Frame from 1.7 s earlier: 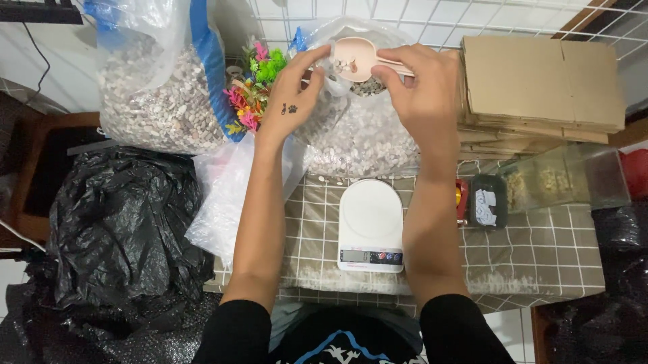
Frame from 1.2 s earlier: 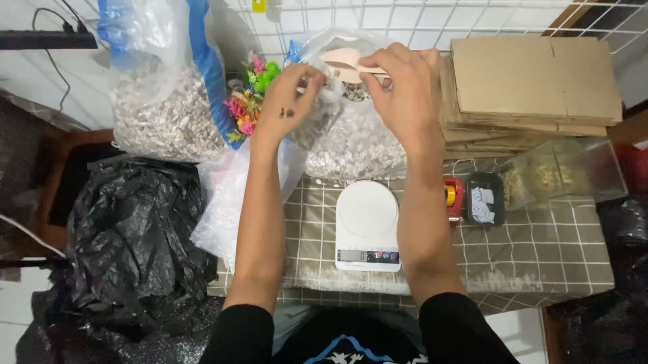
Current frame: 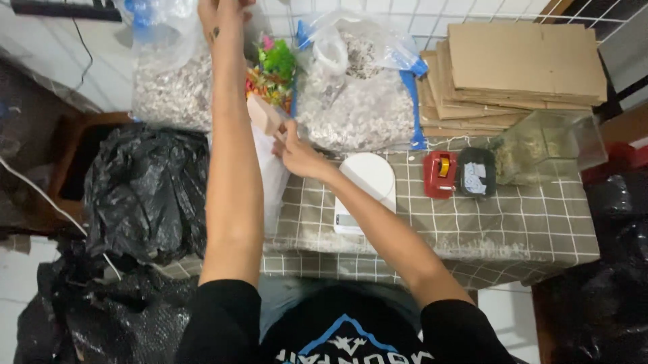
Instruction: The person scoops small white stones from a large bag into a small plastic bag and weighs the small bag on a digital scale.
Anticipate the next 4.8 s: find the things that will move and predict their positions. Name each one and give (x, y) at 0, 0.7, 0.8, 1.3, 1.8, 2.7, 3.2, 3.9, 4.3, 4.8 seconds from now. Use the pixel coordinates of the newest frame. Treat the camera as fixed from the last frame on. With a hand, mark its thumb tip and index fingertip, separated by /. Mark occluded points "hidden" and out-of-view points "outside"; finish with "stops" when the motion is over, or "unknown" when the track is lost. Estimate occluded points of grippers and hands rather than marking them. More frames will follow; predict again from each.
pale pink plastic scoop: (266, 117) (340, 63) (338, 65) (342, 57) (421, 104) (445, 144) (432, 144) (417, 140) (407, 145) (423, 161)
small clear plastic bag of stones: (325, 73) (325, 73) (325, 90) (324, 110) (367, 130) (366, 157) (364, 165) (364, 165) (361, 177) (367, 180)
left hand: outside (271, 85)/(273, 74) (306, 114)/(304, 94) (315, 147)/(323, 132) (360, 182)/(336, 142) (361, 178)/(352, 148) (343, 172)/(341, 146) (344, 171)/(341, 160) (364, 185)/(351, 158) (356, 179)/(355, 154)
right hand: (274, 143)/(280, 134) (331, 95)/(326, 89) (330, 85)/(327, 74) (328, 80)/(324, 78) (397, 129)/(389, 122) (413, 154)/(399, 140) (414, 166)/(401, 159) (392, 161)/(395, 156) (403, 170)/(386, 176) (430, 171)/(445, 163)

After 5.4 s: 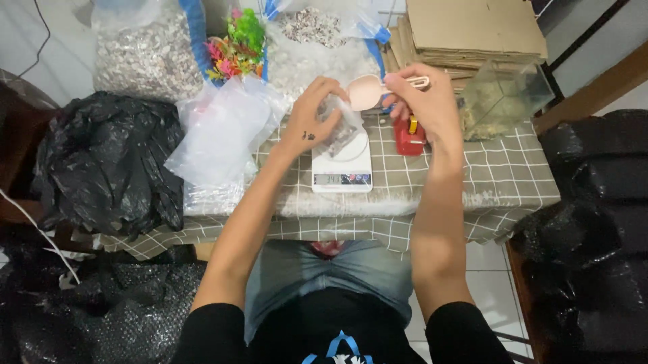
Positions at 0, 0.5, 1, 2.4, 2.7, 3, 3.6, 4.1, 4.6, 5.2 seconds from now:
pale pink plastic scoop: (373, 91) (360, 101) (364, 100) (368, 34) (400, 91) (374, 100) (365, 104) (376, 102) (379, 41) (399, 87)
left hand: (335, 109)/(345, 103) (359, 133)/(347, 84) (355, 131)/(350, 84) (310, 96)/(321, 86) (317, 101)/(326, 102) (330, 115)/(336, 108) (351, 133)/(343, 105) (342, 116)/(341, 114) (333, 110)/(339, 105) (320, 101)/(329, 97)
right hand: (386, 80)/(387, 81) (382, 71)/(369, 93) (383, 67)/(373, 91) (383, 41)/(380, 31) (452, 58)/(427, 77) (412, 67)/(389, 88) (388, 69)/(378, 83) (409, 71)/(396, 87) (407, 35)/(413, 30) (453, 63)/(433, 71)

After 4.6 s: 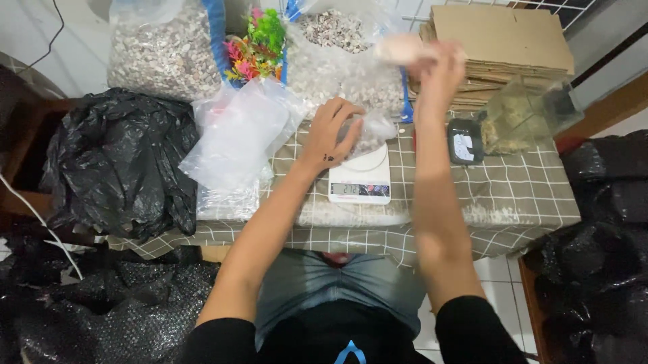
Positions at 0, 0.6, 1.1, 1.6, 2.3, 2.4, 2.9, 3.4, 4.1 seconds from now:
pale pink plastic scoop: (407, 50) (426, 98) (394, 116) (392, 117) (405, 109) (410, 106) (409, 39) (418, 106) (390, 116)
left hand: (359, 120)/(364, 115) (345, 109)/(355, 106) (365, 131)/(367, 119) (371, 144)/(371, 118) (352, 136)/(358, 130) (351, 136)/(359, 128) (344, 118)/(352, 111) (342, 115)/(350, 112) (372, 149)/(369, 114)
right hand: (437, 46)/(442, 40) (486, 78)/(463, 84) (432, 87)/(417, 102) (420, 82)/(408, 99) (457, 82)/(438, 94) (464, 84)/(443, 95) (419, 46)/(416, 37) (485, 86)/(451, 94) (430, 74)/(403, 100)

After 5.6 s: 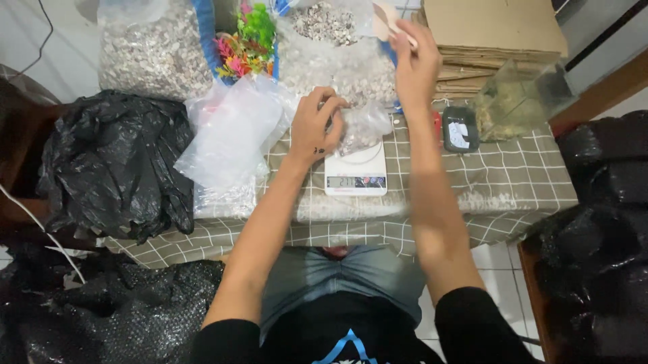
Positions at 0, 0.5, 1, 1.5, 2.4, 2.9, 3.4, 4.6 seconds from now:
pale pink plastic scoop: (389, 23) (402, 66) (398, 106) (397, 111) (394, 107) (394, 104) (391, 103) (370, 18)
left hand: (335, 109)/(344, 106) (333, 112)/(342, 108) (365, 134)/(365, 107) (362, 129)/(368, 120) (360, 125)/(373, 105) (354, 118)/(357, 106) (350, 117)/(372, 99) (335, 118)/(347, 111)
right hand: (402, 35)/(397, 21) (446, 65)/(433, 62) (451, 61)/(429, 79) (453, 61)/(426, 78) (430, 62)/(426, 75) (431, 63)/(424, 75) (427, 65)/(404, 82) (386, 12)/(379, 8)

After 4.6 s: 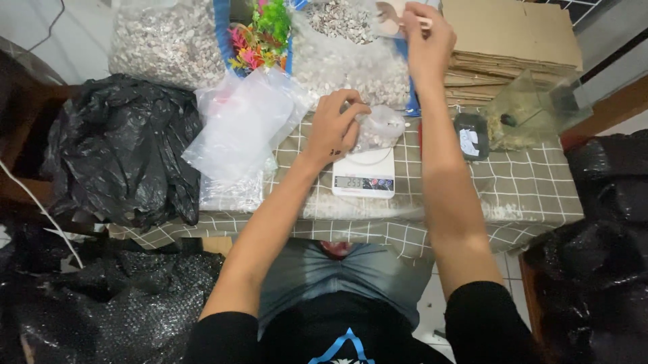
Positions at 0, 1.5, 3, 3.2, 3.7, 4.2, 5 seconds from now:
pale pink plastic scoop: (393, 19) (399, 112) (421, 77) (423, 106) (418, 116) (397, 115) (388, 26)
left hand: (350, 118)/(364, 112) (385, 147)/(385, 115) (347, 109)/(360, 100) (347, 113)/(360, 102) (357, 131)/(374, 111) (362, 134)/(381, 117) (342, 115)/(352, 107)
right hand: (409, 14)/(403, 10) (436, 70)/(412, 89) (482, 68)/(452, 68) (493, 84)/(452, 98) (478, 84)/(438, 102) (438, 79)/(411, 101) (426, 19)/(418, 5)

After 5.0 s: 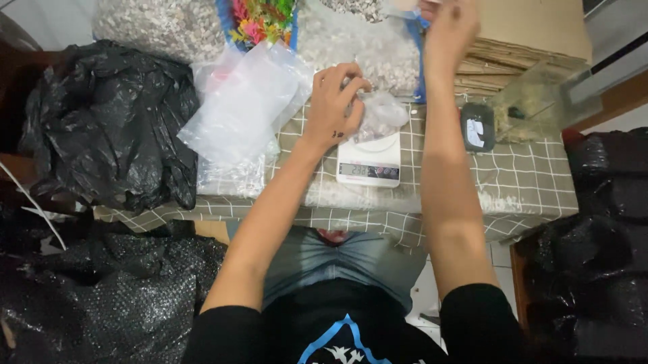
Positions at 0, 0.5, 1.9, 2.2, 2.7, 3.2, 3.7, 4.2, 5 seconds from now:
pale pink plastic scoop: (407, 5) (429, 60) (400, 98) (401, 93) (410, 3) (431, 70) (429, 97) (415, 99) (405, 101)
left hand: (355, 98)/(366, 91) (356, 97)/(367, 91) (388, 125)/(396, 99) (386, 120)/(382, 108) (377, 109)/(382, 99) (374, 104)/(378, 93) (370, 99)/(379, 93) (392, 131)/(393, 94) (382, 115)/(377, 116)
right hand: (449, 0)/outside (477, 65)/(459, 61) (425, 64)/(418, 72) (434, 63)/(424, 71) (448, 2)/outside (492, 72)/(473, 62) (492, 69)/(467, 64) (470, 67)/(450, 72) (450, 71)/(435, 78)

